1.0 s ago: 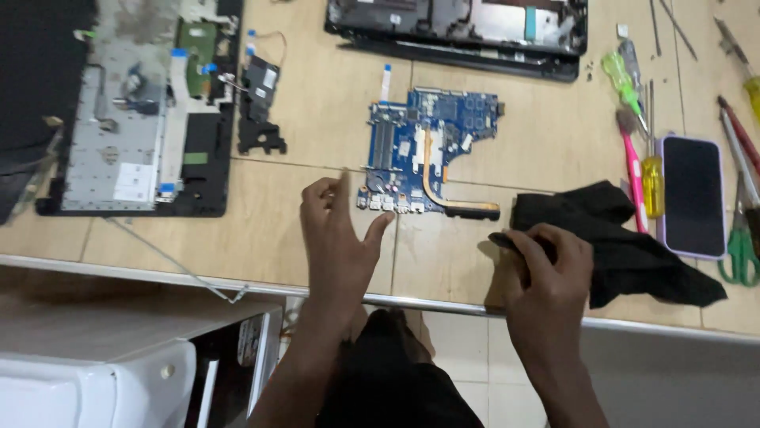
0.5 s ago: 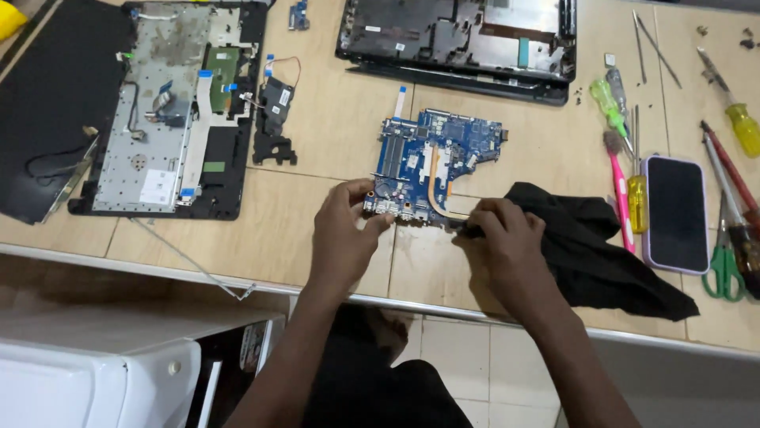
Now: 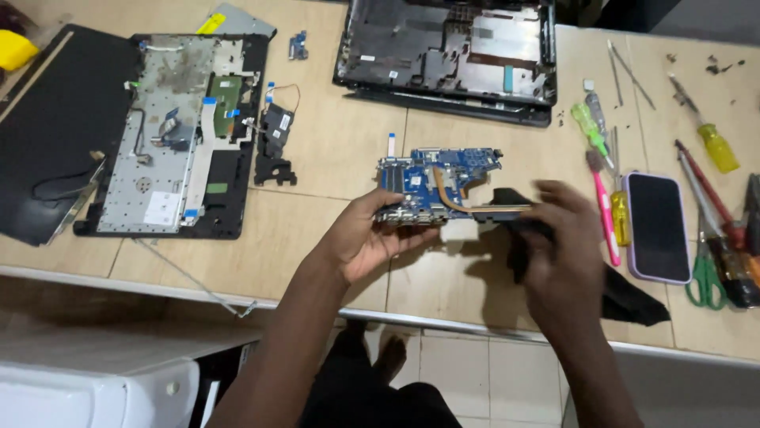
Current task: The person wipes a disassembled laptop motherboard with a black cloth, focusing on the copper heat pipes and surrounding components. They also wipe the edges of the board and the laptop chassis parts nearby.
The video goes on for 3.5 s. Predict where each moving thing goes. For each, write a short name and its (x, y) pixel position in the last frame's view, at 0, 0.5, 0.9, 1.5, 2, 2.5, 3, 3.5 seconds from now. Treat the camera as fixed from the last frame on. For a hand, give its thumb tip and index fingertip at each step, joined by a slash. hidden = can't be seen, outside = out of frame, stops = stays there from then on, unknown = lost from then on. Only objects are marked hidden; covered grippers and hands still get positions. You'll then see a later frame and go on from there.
black cloth: (612, 288) (548, 289) (509, 261) (497, 259) (500, 268) (493, 263) (480, 256) (459, 249)
left hand: (400, 196)/(415, 195) (408, 185)/(422, 186) (403, 182)/(429, 180) (408, 199)/(414, 195) (411, 197)/(415, 202) (411, 195)/(417, 199) (407, 193)/(417, 196) (400, 190)/(412, 189)
right hand: (530, 226)/(527, 217) (621, 296)/(639, 293) (471, 254)/(474, 243) (415, 226)/(420, 215) (420, 214)/(421, 216) (409, 221)/(402, 217) (410, 217)/(394, 220) (450, 220)/(446, 219)

